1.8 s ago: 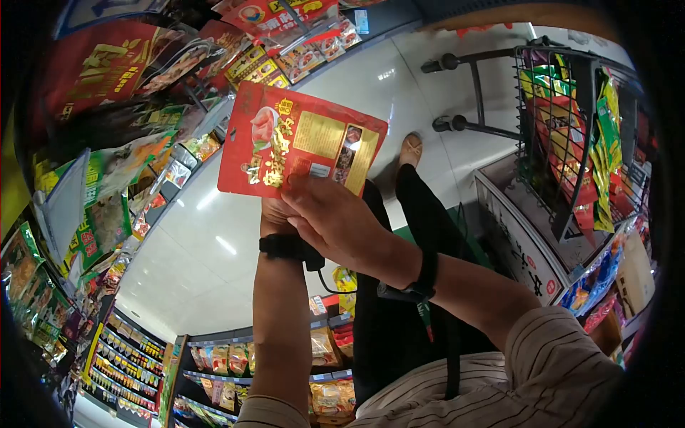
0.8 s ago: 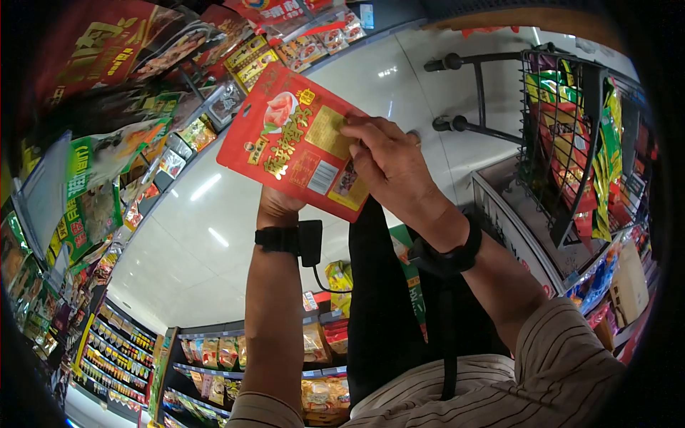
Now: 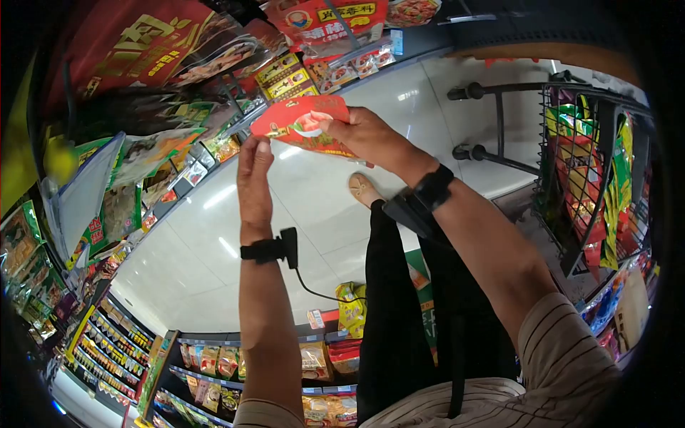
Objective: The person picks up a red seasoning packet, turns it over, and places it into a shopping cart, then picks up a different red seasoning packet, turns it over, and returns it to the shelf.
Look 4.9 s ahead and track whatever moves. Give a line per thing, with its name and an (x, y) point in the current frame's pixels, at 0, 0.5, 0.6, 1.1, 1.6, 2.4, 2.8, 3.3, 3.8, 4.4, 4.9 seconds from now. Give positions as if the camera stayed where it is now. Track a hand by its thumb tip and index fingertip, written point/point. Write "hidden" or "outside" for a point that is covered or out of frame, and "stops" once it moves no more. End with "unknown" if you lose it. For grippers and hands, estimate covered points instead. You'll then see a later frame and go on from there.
red seasoning packet: (305, 126) (264, 99) (260, 103) (255, 98) (254, 82) hidden hidden hidden hidden hidden hidden
red seasoning packet: (578, 171) (578, 171) (578, 171) (578, 171) (578, 171) (578, 171) (578, 171) (578, 171) (574, 181) (610, 202) (621, 330)
left hand: (262, 144)/(263, 133) (233, 129)/(236, 120) (230, 130)/(236, 121) (223, 119)/(231, 115) (219, 117)/(228, 112) (344, 232)/(345, 231) (416, 259)/(409, 253) (486, 258)/(471, 250) (492, 262)/(475, 254) (522, 274)/(503, 262) unknown
right hand: (317, 123)/(319, 126) (282, 99)/(277, 99) (277, 99)/(274, 98) (270, 91)/(269, 95) (262, 77)/(270, 85) (377, 210)/(378, 210) (501, 296)/(496, 289) (615, 256)/(619, 243) (596, 243)/(598, 226) (636, 259)/(641, 249) unknown

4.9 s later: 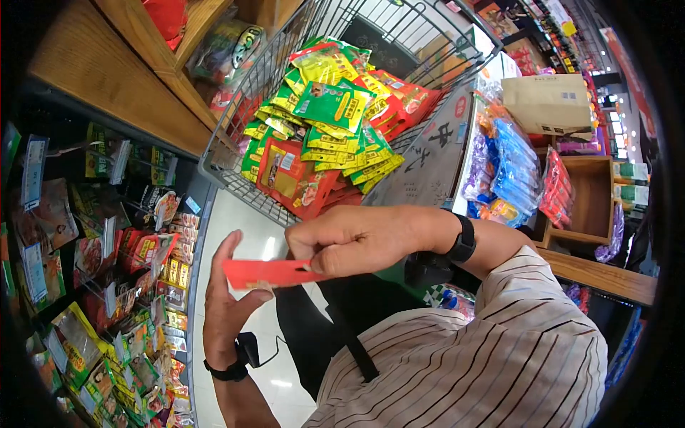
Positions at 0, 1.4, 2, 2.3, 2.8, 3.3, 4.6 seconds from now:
red seasoning packet: (273, 274) (236, 270) (235, 268) (234, 265) (229, 273) (208, 309) (194, 317)
left hand: (268, 295)/(235, 237) (208, 304)/(213, 290) (212, 305)/(213, 293) (216, 306)/(202, 297) (223, 301)/(199, 303) (194, 322)/(206, 297) (185, 328)/(206, 300)
right hand: (317, 269)/(323, 268) (245, 259)/(240, 263) (243, 257)/(238, 260) (240, 259)/(236, 261) (229, 268)/(228, 271) (210, 341)/(201, 327) (206, 356)/(197, 349)

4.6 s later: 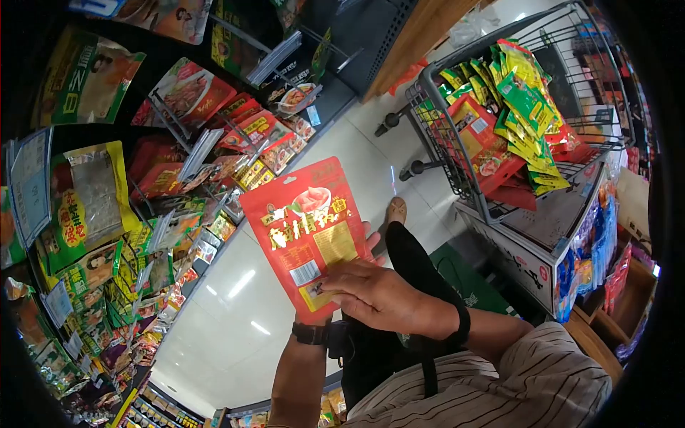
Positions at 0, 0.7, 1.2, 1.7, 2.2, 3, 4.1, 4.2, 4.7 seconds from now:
red seasoning packet: (308, 235) (321, 226) (282, 243) (263, 234) (246, 209) (236, 204) (234, 197) (234, 195) (225, 180)
left hand: (305, 246)/(347, 221) (310, 233)/(358, 210) (291, 245)/(322, 227) (259, 246)/(264, 239) (238, 224)/(242, 226) (230, 221)/(236, 224) (224, 209)/(229, 210) (223, 208)/(228, 208) (208, 203)/(218, 192)
right hand: (340, 301)/(326, 286) (356, 284)/(347, 270) (309, 271)/(302, 246) (277, 230)/(279, 231) (252, 198)/(257, 199) (248, 194)/(252, 193) (237, 178)/(247, 180) (236, 177)/(245, 179) (229, 168)/(235, 168)

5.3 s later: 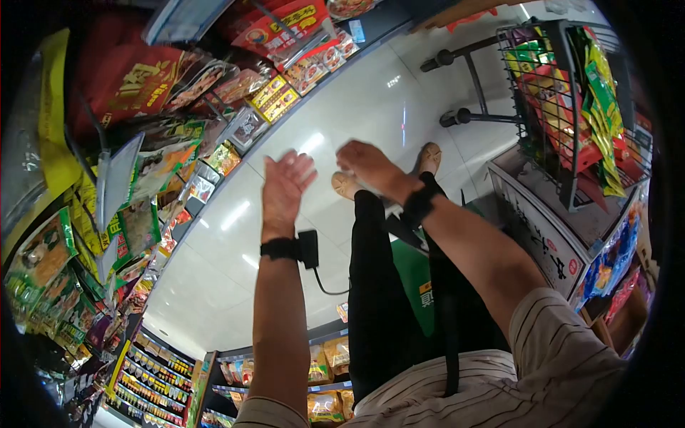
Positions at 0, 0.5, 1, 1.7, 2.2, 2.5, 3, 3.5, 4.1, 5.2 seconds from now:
red seasoning packet: (553, 112) (553, 112) (553, 112) (549, 104) (554, 106) (576, 118) hidden hidden (648, 257) hidden
left hand: (265, 156)/(295, 152) (458, 217)/(446, 214) (551, 238)/(520, 223) (547, 272)/(522, 254) (573, 297)/(545, 272) (579, 299)/(556, 270) (638, 298)/(620, 258) unknown
right hand: (337, 159)/(340, 160) (482, 230)/(471, 230) (625, 195)/(625, 180) (575, 160)/(572, 152) (579, 162)/(575, 154) (618, 144)/(616, 135) unknown

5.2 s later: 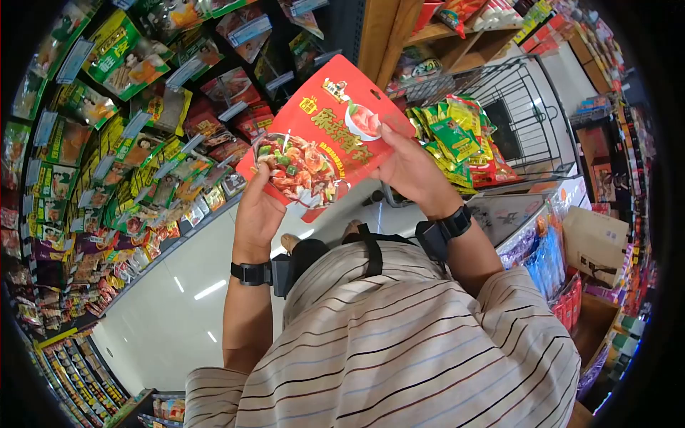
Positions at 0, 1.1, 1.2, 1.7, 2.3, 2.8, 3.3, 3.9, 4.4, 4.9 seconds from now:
red seasoning packet: (324, 139) (327, 135) (326, 137) (323, 135) (300, 153) (282, 152) (259, 151) (197, 151) (186, 153) (177, 160)
left hand: (262, 166)/(277, 151) (259, 165)/(275, 150) (261, 164)/(277, 150) (266, 164)/(282, 152) (257, 169)/(271, 159) (242, 179)/(258, 166) (224, 182)/(233, 167) (173, 184)/(184, 169) (172, 181)/(182, 172) (164, 186)/(176, 177)
right hand: (385, 124)/(360, 113) (387, 114)/(357, 108) (388, 114)/(357, 108) (377, 112)/(348, 108) (361, 119)/(336, 112) (330, 122)/(311, 117) (283, 135)/(268, 133) (293, 121)/(283, 122) (333, 110)/(324, 114) (285, 231)/(285, 214)

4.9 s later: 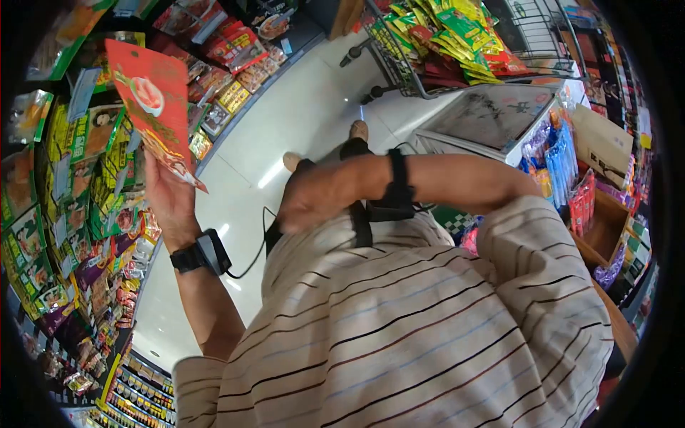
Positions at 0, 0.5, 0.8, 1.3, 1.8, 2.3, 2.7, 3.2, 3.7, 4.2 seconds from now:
red seasoning packet: (153, 109) (110, 172) (108, 199) (95, 235) (136, 199) (202, 114) (232, 80) (251, 82) (262, 90) (240, 89)
left hand: (146, 152)/(158, 132) (113, 209)/(115, 206) (115, 239)/(115, 240) (121, 265)/(120, 242) (140, 208)/(148, 184) (167, 157)/(177, 140) (197, 128)/(202, 112) (223, 125)/(225, 115) (252, 126)/(261, 120) (230, 108)/(246, 100)
right hand: (319, 149)/(310, 130) (332, 66)/(350, 83) (260, 107)/(264, 111) (177, 98)/(170, 71) (310, 44)/(306, 37) (290, 69)/(281, 54) (264, 76)/(256, 74) (280, 65)/(273, 70) (277, 81)/(269, 84) (260, 103)/(256, 99)

